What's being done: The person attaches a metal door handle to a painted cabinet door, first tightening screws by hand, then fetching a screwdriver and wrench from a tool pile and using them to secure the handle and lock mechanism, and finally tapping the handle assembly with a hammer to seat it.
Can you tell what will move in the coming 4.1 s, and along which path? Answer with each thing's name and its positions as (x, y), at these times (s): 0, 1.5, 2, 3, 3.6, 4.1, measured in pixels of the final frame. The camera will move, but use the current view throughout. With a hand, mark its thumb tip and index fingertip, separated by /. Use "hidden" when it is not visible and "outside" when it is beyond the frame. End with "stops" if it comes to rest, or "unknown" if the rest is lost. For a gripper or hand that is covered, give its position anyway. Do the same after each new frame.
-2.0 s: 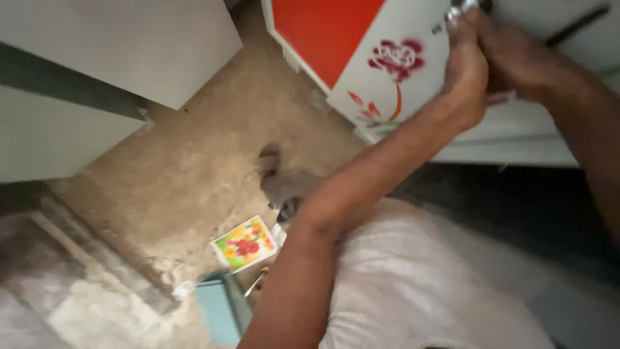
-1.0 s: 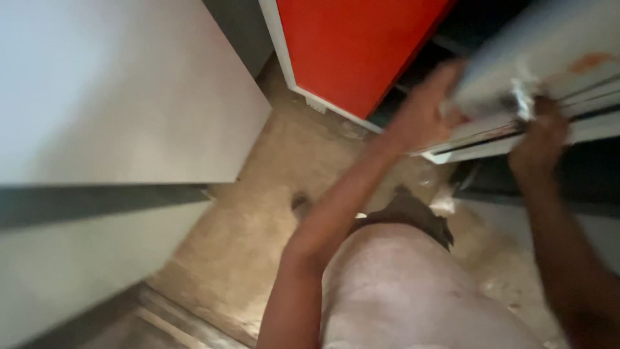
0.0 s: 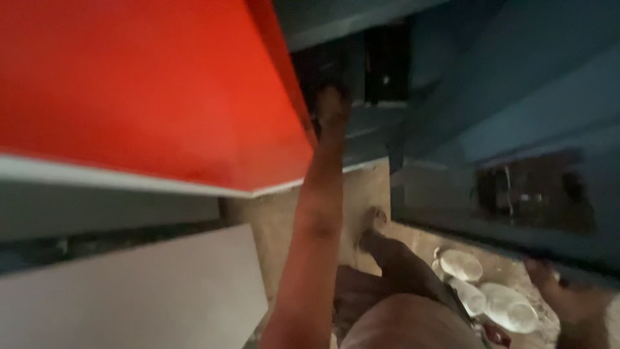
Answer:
white floral cabinet door: (518, 150) (379, 48) (439, 100) (428, 133) (369, 78) (369, 78)
chrome lever handle: hidden (376, 127) (371, 176) (393, 182) (403, 122) (403, 122)
bunch of metal keys: hidden (304, 112) (334, 99) (313, 145) (348, 183) (340, 149)
left hand: (341, 77)/(328, 71) (290, 105)/(285, 102) (310, 70)/(307, 65) (318, 111)/(320, 101) (342, 174)/(352, 168) (334, 147)/(335, 139)
right hand: (521, 251)/(555, 228) (363, 116)/(369, 134) (383, 132)/(401, 156) (384, 176)/(413, 192) (383, 152)/(380, 137) (350, 156)/(343, 151)

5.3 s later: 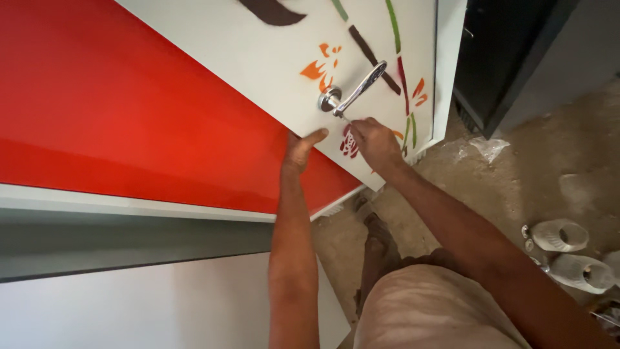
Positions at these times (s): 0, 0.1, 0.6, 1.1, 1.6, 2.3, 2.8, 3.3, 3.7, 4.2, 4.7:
white floral cabinet door: (339, 68) (339, 70) (344, 66) (348, 70) (355, 66) (367, 41) (381, 24) hidden (365, 59) (395, 76) (454, 69)
chrome lever handle: (358, 90) (358, 90) (358, 90) (358, 90) (374, 90) (387, 91) (403, 86) (456, 81) (418, 88) (418, 88) hidden
bunch of metal keys: (350, 123) (350, 122) (356, 142) (361, 132) (363, 115) (363, 115) (363, 115) (363, 115) (396, 129) (424, 162) hidden
left hand: (327, 130)/(318, 112) (329, 135)/(321, 114) (331, 133)/(332, 119) (335, 136)/(334, 125) (345, 121)/(335, 106) (352, 114)/(340, 115) (422, 93)/(423, 82) (436, 67)/(441, 76) (383, 135)/(375, 126) (407, 151)/(406, 140) (472, 152)/(450, 108)
right hand: (354, 128)/(354, 126) (354, 128)/(353, 126) (359, 117)/(353, 129) (364, 117)/(362, 133) (426, 25)/(411, 45) (402, 101)/(410, 107) (419, 85)/(437, 96) (493, 81)/(501, 117) (397, 110)/(382, 133) (415, 111)/(428, 127) (478, 123)/(479, 114)

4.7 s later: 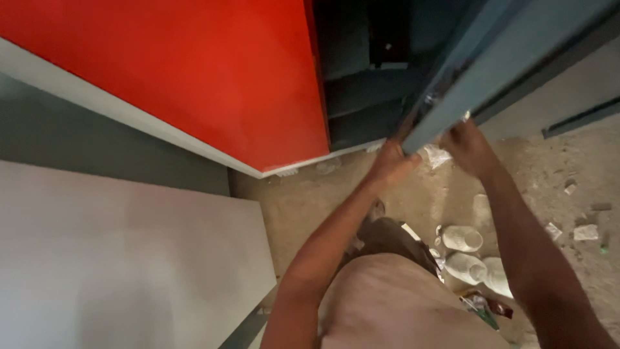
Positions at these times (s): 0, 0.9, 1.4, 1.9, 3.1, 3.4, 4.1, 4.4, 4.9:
white floral cabinet door: (480, 73) (600, 74) (568, 77) (533, 73) stops
yellow and green screwdriver: hidden hidden hidden (339, 126) (322, 176) (354, 173) outside outside (392, 266)
left hand: (421, 155)/(418, 110) (463, 164)/(472, 146) (465, 160)/(472, 141) (343, 112)/(357, 116) (316, 163)/(327, 164) (346, 168)/(362, 171) (376, 315)/(382, 319) (407, 297)/(422, 296) outside
right hand: (434, 131)/(437, 124) (535, 173)/(547, 165) (444, 226)/(440, 228) (354, 123)/(360, 111) (322, 168)/(328, 167) (356, 189)/(364, 185) outside outside/(350, 348) (383, 283)/(389, 273)

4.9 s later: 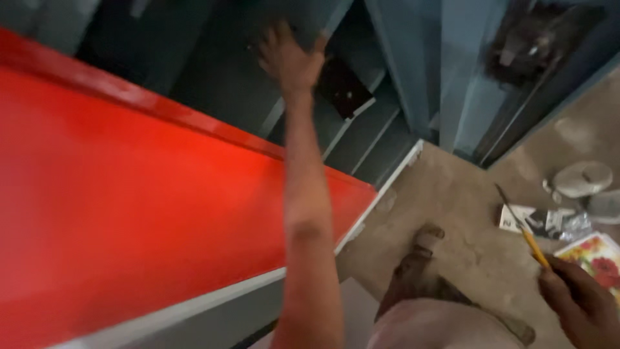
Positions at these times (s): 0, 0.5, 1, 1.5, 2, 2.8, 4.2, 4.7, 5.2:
yellow and green screwdriver: (536, 250) (486, 273) outside outside outside outside hidden hidden hidden
steel wrench: hidden (360, 94) outside hidden hidden hidden hidden hidden hidden
left hand: (317, 42)/(287, 22) (341, 107)/(338, 101) (618, 315)/outside outside outside outside unknown
right hand: (543, 275)/(539, 260) (466, 296)/(476, 285) outside outside outside outside unknown

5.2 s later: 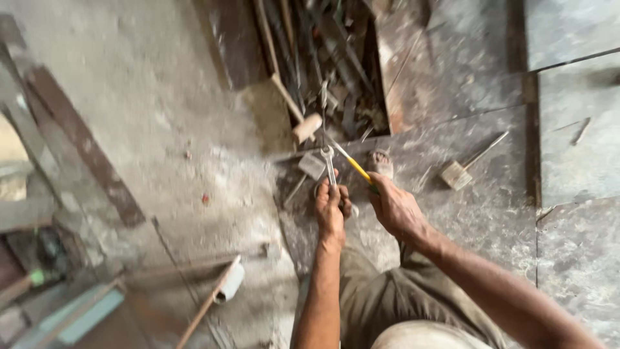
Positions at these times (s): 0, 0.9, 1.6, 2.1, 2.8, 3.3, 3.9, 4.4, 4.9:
yellow and green screwdriver: (359, 171) (443, 135) (370, 170) (342, 182) (513, 136) (533, 159) (511, 146) outside outside
steel wrench: (331, 173) (408, 128) (356, 170) (325, 186) (437, 133) (508, 143) (491, 128) (562, 26) outside
left hand: (335, 183)/(339, 171) (409, 139)/(410, 132) (362, 173)/(368, 170) (332, 192)/(335, 185) (439, 141)/(439, 125) (508, 153)/(507, 139) (480, 133)/(486, 130) (552, 38)/(553, 30) outside
right hand: (367, 190)/(368, 172) (440, 149)/(446, 137) (375, 177)/(377, 170) (345, 200)/(349, 182) (492, 143)/(509, 137) (524, 172)/(524, 171) (500, 160)/(502, 157) outside outside

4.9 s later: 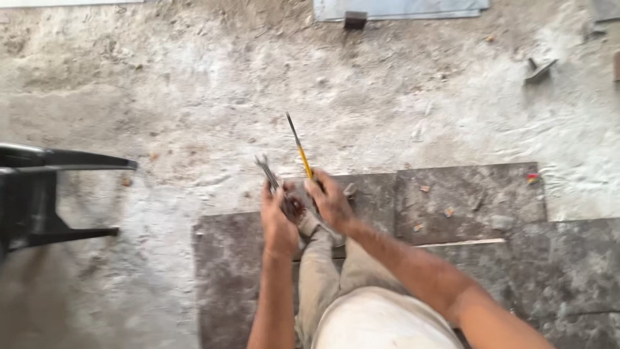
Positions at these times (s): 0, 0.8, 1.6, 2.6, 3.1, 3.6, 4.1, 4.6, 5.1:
yellow and green screwdriver: (306, 164) (138, 93) (20, 31) outside outside outside outside (8, 0) (65, 26)
steel wrench: (271, 178) (143, 88) outside outside (25, 141) (26, 118) outside (22, 1) (86, 18)
wooden-handled hammer: hidden hidden hidden outside (6, 148) (17, 114) outside outside (37, 21)
left hand: (279, 185)/(275, 173) (155, 91)/(157, 88) (2, 16)/(8, 16) outside (27, 141)/(21, 149) (20, 104)/(40, 118) outside (7, 1)/(5, 7) (79, 28)/(80, 40)
right hand: (298, 176)/(294, 168) (144, 89)/(134, 86) outside outside outside outside outside outside (17, 7)/(45, 33)

